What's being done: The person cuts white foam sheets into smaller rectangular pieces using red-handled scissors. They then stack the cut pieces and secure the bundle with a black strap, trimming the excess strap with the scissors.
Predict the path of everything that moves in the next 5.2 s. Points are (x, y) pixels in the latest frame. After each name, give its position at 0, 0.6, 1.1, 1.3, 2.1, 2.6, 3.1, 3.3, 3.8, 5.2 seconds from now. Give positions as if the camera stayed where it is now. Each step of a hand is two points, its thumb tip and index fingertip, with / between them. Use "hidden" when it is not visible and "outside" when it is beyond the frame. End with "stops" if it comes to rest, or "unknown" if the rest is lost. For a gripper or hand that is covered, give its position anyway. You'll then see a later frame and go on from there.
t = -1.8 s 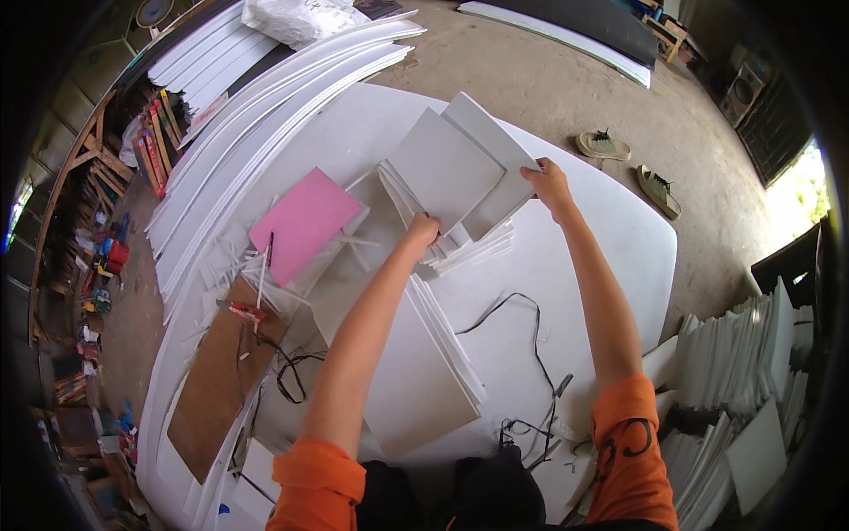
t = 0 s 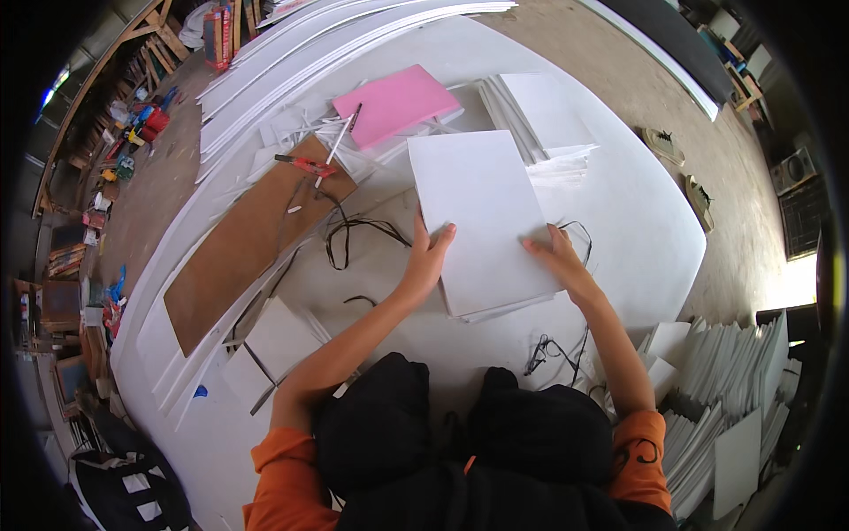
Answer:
stack of white foam sheets: (480, 223) (466, 231) (469, 231) (463, 230) (484, 224) stops
black strap: (378, 226) (378, 226) (378, 226) (378, 226) (378, 226) (378, 226) (378, 226) (378, 226) (352, 239) (531, 212)
left hand: (455, 227)/(426, 205) (443, 263)/(462, 259) (433, 244)/(451, 242) (430, 243)/(447, 240) (451, 197)/(423, 168) (453, 197)/(412, 159) (413, 198)/(399, 174) (405, 240)/(409, 223) (404, 243)/(397, 244) (498, 161)/(496, 177)
right hand: (523, 243)/(545, 227) (532, 238)/(507, 240) (526, 251)/(509, 246) (520, 244)/(507, 235) (532, 213)/(538, 202) (526, 212)/(552, 188) (559, 225)/(565, 202) (539, 256)/(538, 239) (538, 262)/(541, 258) (496, 183)/(489, 167)

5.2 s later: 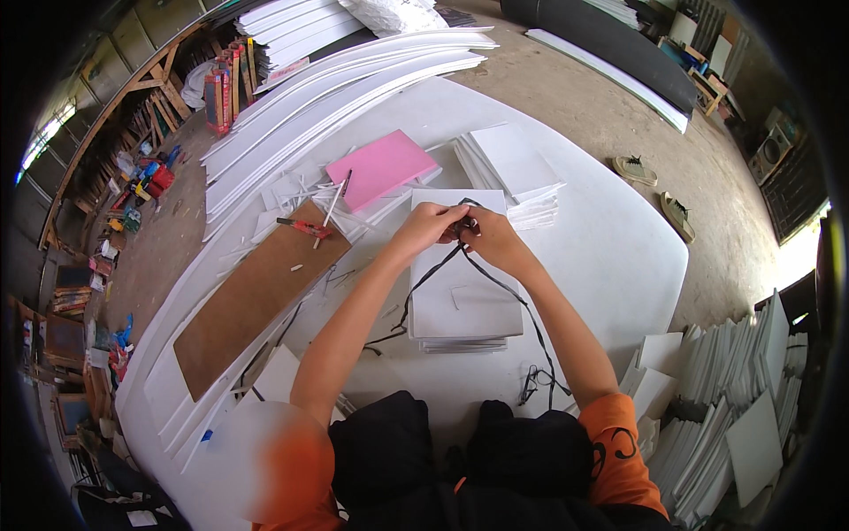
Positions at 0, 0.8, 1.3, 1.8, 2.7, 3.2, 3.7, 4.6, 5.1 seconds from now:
black strap: (463, 242) (457, 261) (458, 228) (456, 265) (469, 245) (457, 251) stops
left hand: (461, 212)/(463, 226) (433, 204)/(443, 219) (440, 251)/(431, 275) (442, 328)/(434, 329) (408, 283)/(406, 280) (418, 228)/(416, 231) (408, 248)/(410, 243) (397, 289)/(420, 294) (410, 267)/(431, 270)
right hand: (463, 232)/(456, 219) (505, 179)/(517, 200) (549, 123)/(558, 137) (478, 182)/(482, 186) (532, 182)/(528, 186) (525, 246)/(531, 240) (527, 258)/(511, 253) (500, 285)/(479, 278) (498, 280)/(481, 271)

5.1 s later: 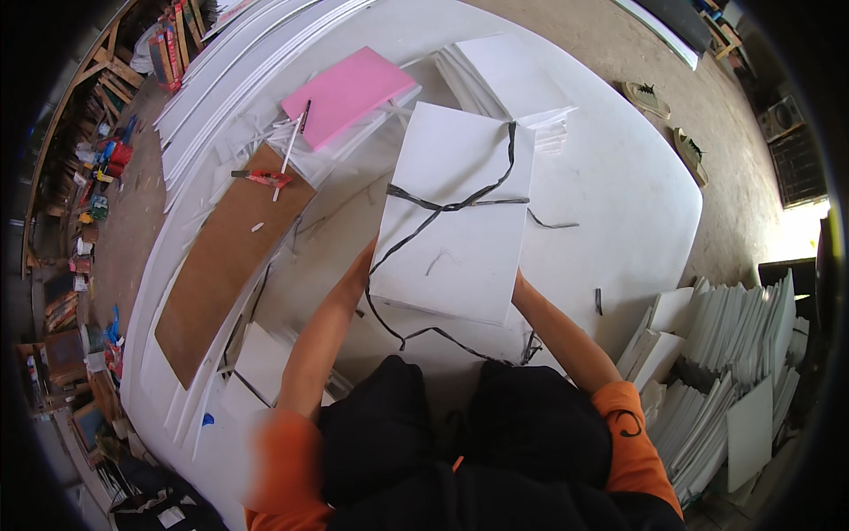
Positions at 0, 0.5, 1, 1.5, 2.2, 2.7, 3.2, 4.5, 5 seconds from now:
stack of white foam sheets: (454, 212) (457, 218) (458, 215) (458, 217) (450, 228) (432, 222) (435, 213) (449, 207) (447, 204)
black strap: (447, 207) (447, 207) (447, 207) (447, 207) (447, 207) (420, 205) (409, 200) (459, 194) (459, 194)
left hand: (391, 210)/(418, 209) (392, 207)/(418, 203) (378, 270)/(416, 276) (369, 257)/(405, 249) (325, 232)/(358, 228) (353, 261)/(360, 269) (308, 233)/(312, 225) (350, 235)/(365, 225) (320, 211)/(336, 199)
right hand: (501, 226)/(479, 213) (500, 227)/(479, 216) (505, 181)/(493, 180) (520, 179)/(510, 179) (547, 252)/(552, 242) (486, 271)/(499, 227) (426, 287)/(415, 241) (542, 217)/(522, 213) (563, 201)/(539, 192)

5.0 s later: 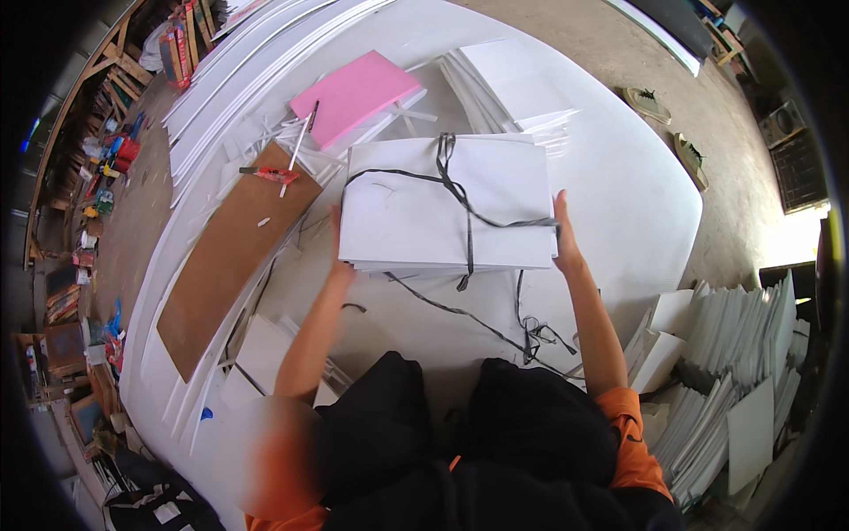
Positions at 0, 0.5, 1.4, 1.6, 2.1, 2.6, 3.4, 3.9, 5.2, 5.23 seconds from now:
stack of white foam sheets: (448, 202) (453, 203) (461, 204) (451, 202) (451, 202) (466, 208) (450, 201) (455, 199) stops
left hand: (323, 208)/(339, 197) (507, 150)/(489, 126) (432, 151)/(424, 114) (336, 205)/(324, 177) (335, 228)/(342, 208) (363, 254)/(368, 246) (364, 242)/(346, 198) (349, 242)/(334, 191) (402, 270)/(346, 208) (403, 270)/(349, 206)
right hand: (562, 199)/(538, 191) (554, 219)/(565, 181) (572, 257)/(574, 202) (532, 269)/(557, 193) (575, 220)/(559, 200) (548, 232)/(530, 225) (524, 282)/(559, 208) (576, 234)/(573, 191) (569, 214)/(551, 200) (571, 220)/(552, 207)

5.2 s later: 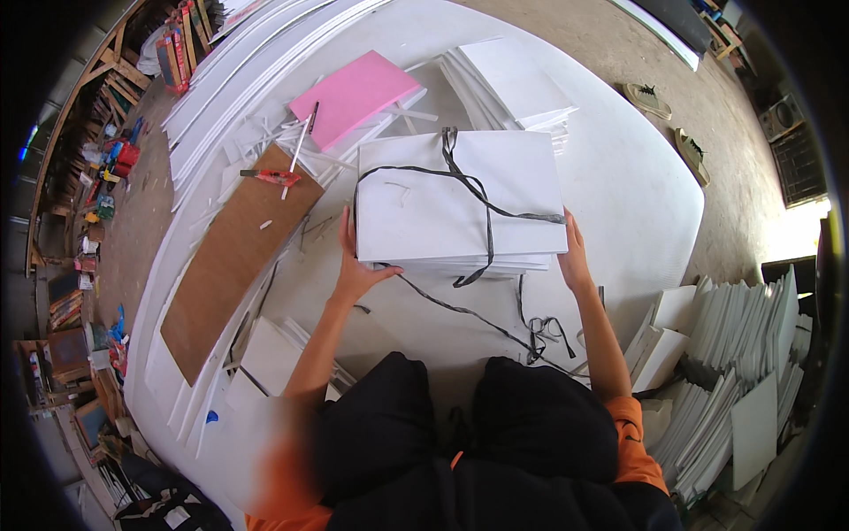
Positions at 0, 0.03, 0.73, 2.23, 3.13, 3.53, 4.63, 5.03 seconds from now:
left hand: (406, 271)/(349, 210) (407, 271)/(351, 208) (406, 262)/(387, 239) (406, 190)/(401, 155) (410, 164)/(389, 174) (419, 173)/(409, 173) (367, 218)/(349, 178) (344, 215)/(345, 185)
right hand: (571, 212)/(553, 199) (573, 218)/(554, 205) (527, 269)/(540, 254) (549, 220)/(553, 190) (541, 153)/(561, 170) (535, 171)/(544, 182) (542, 149)/(547, 127) (545, 146)/(548, 136)

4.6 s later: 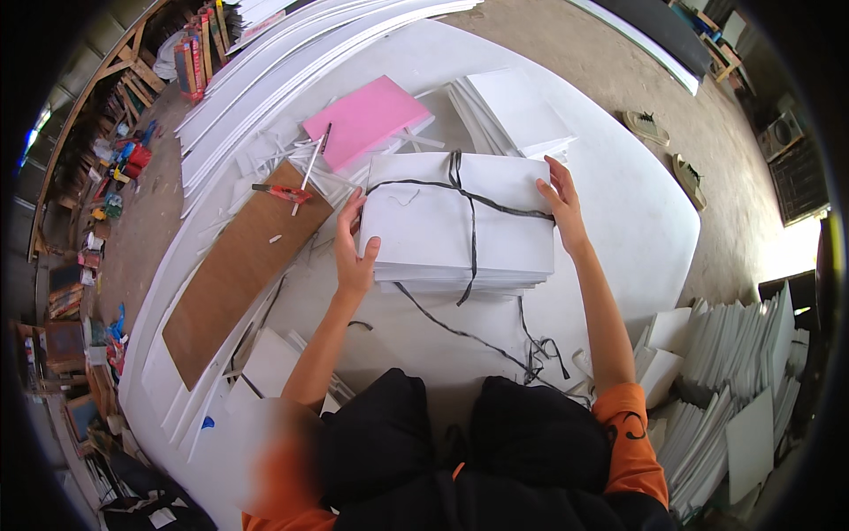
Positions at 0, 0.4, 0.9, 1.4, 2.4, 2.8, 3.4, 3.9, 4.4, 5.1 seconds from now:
stack of white foam sheets: (458, 219) (462, 221) (462, 223) (463, 222) (463, 222) (463, 222) (464, 224) (463, 241) (464, 247) (465, 228)
black strap: (463, 191) (463, 191) (463, 191) (476, 192) (470, 209) (466, 207) (469, 217) (471, 237) (474, 242) (472, 215)
left hand: (377, 239)/(362, 200) (355, 235)/(357, 206) (361, 217)/(383, 213) (403, 193)/(391, 187) (357, 206)/(340, 224) (349, 198)/(326, 215) (352, 215)/(335, 229) (350, 244)/(352, 256) (361, 258)/(368, 263) (382, 265)/(379, 252)
right hand: (542, 179)/(547, 157) (545, 176)/(549, 166) (568, 221)/(537, 217) (550, 214)/(550, 205) (571, 211)/(579, 224) (588, 197)/(610, 215) (570, 219)/(586, 234) (554, 247)/(553, 256) (551, 258)/(545, 251) (528, 272)/(529, 262)

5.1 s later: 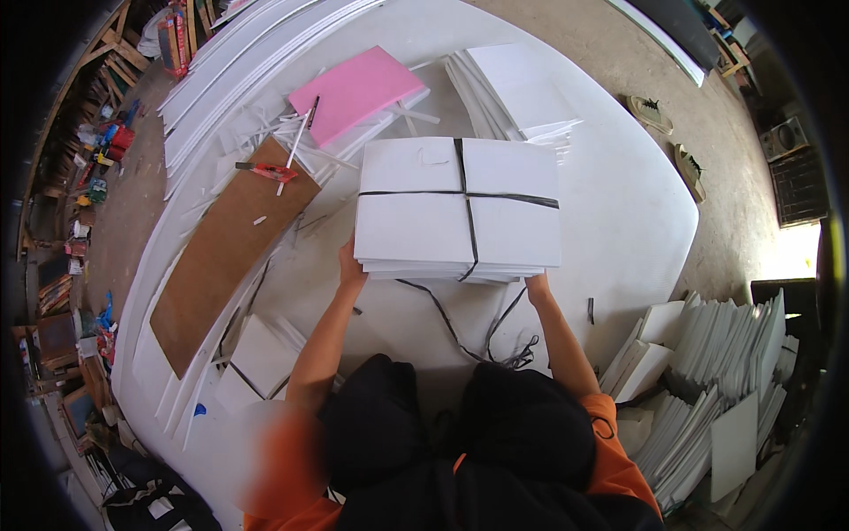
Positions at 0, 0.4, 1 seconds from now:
stack of white foam sheets: (458, 207) (463, 203) (445, 228)
black strap: (466, 194) (481, 191) (464, 233)
left hand: (370, 245)/(366, 231) (371, 232)/(372, 219) (360, 283)/(370, 284)
right hand: (522, 255)/(523, 244) (530, 253)/(521, 248) (548, 254)/(538, 264)

